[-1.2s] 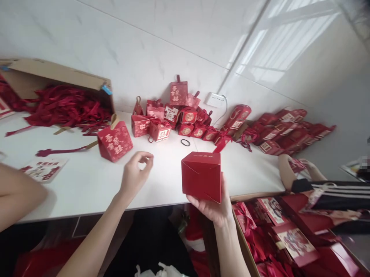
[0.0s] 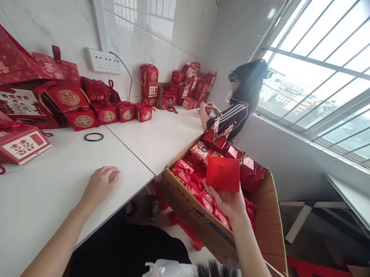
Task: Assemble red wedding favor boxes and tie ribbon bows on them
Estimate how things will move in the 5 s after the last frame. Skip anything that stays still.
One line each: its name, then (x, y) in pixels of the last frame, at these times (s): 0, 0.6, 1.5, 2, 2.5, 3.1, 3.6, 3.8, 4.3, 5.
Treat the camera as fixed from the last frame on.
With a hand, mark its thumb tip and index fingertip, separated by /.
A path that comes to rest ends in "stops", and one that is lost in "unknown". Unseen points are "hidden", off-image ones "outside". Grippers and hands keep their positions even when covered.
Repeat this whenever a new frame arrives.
red favor box with red ribbon bow: (223, 174) (189, 161) (184, 169) stops
red floral favor box with gold loop: outside outside outside outside outside (90, 206) stops
left hand: (116, 175)/(119, 174) (115, 176)/(120, 176) (116, 179)/(122, 177) (95, 178)/(100, 172) outside (38, 217)/(37, 209) (32, 209)/(47, 192) (35, 212)/(47, 189) stops
right hand: (230, 174)/(217, 171) (187, 168)/(198, 157) (185, 160)/(189, 157) (166, 175)/(165, 175) unknown

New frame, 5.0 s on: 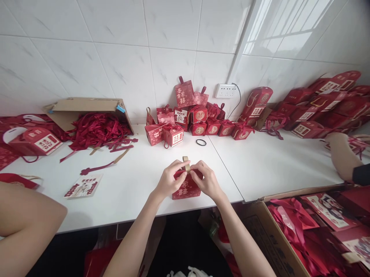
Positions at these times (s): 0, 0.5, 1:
left hand: (185, 171)/(192, 163) (185, 171)/(182, 157) (184, 173)/(180, 164)

